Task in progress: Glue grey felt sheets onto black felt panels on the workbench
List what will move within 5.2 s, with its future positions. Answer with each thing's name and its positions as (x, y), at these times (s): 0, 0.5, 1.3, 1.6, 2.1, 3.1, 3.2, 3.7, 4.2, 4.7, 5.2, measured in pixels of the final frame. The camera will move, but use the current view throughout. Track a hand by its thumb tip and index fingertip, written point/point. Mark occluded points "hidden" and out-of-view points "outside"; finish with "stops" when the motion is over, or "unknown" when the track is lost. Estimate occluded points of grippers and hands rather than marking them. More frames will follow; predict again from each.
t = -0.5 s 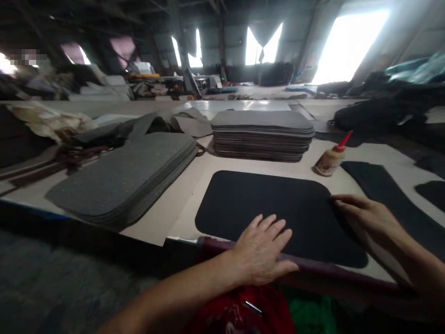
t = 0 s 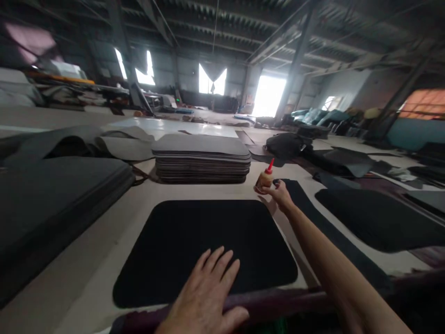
glue bottle with red nozzle: (264, 181) (261, 182) (181, 251) (172, 259) (153, 255) (172, 196) (171, 196) (166, 224) (173, 198) (191, 191) (252, 193)
left hand: (243, 317)/(241, 263) (249, 320)/(242, 265) (251, 321)/(239, 269) (251, 322)/(239, 272) (253, 320)/(241, 269) (253, 325)/(240, 266) (253, 325)/(239, 265) (254, 320)/(240, 266) (250, 317)/(240, 265) (254, 324)/(241, 266) (251, 316)/(241, 265)
right hand: (262, 187)/(273, 180) (255, 187)/(260, 183) (182, 265)/(187, 231) (171, 268)/(176, 239) (159, 262)/(153, 248) (172, 201)/(173, 190) (171, 202)/(171, 190) (166, 231)/(166, 215) (173, 204)/(175, 192) (192, 196)/(192, 187) (251, 196)/(254, 187)

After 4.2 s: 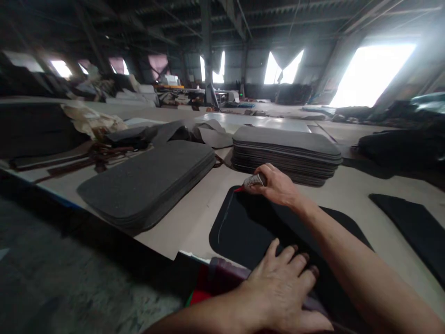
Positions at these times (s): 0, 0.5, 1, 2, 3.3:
glue bottle with red nozzle: (254, 182) (269, 180) (344, 199) outside (314, 263)
left hand: (338, 325)/(320, 270) outside/(321, 270) (335, 325)/(320, 271) (325, 315)/(317, 269) (212, 218)/(218, 209)
right hand: (252, 187)/(255, 177) (270, 185)/(271, 176) (343, 203)/(348, 193) outside (316, 275)/(318, 254)

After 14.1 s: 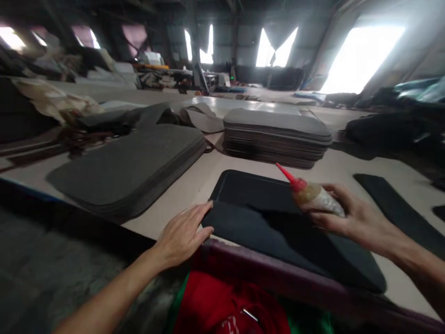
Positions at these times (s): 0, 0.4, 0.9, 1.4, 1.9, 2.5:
glue bottle with red nozzle: (317, 188) (268, 223) (240, 218) (236, 214) (233, 208) (242, 209)
left hand: (210, 229)/(212, 205) (211, 226)/(209, 196) stops

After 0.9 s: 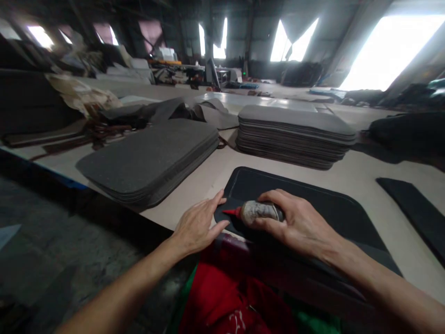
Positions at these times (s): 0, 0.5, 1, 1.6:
glue bottle with red nozzle: (259, 213) (255, 209) (253, 203) (263, 204)
right hand: (259, 218)/(257, 208) (257, 211)/(256, 203) (250, 206)/(253, 200) (263, 207)/(264, 203)

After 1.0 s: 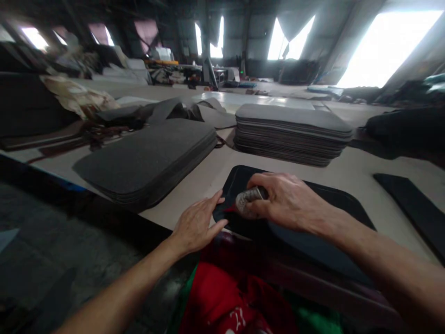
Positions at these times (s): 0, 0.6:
right hand: (248, 204)/(251, 198) (260, 204)/(262, 200)

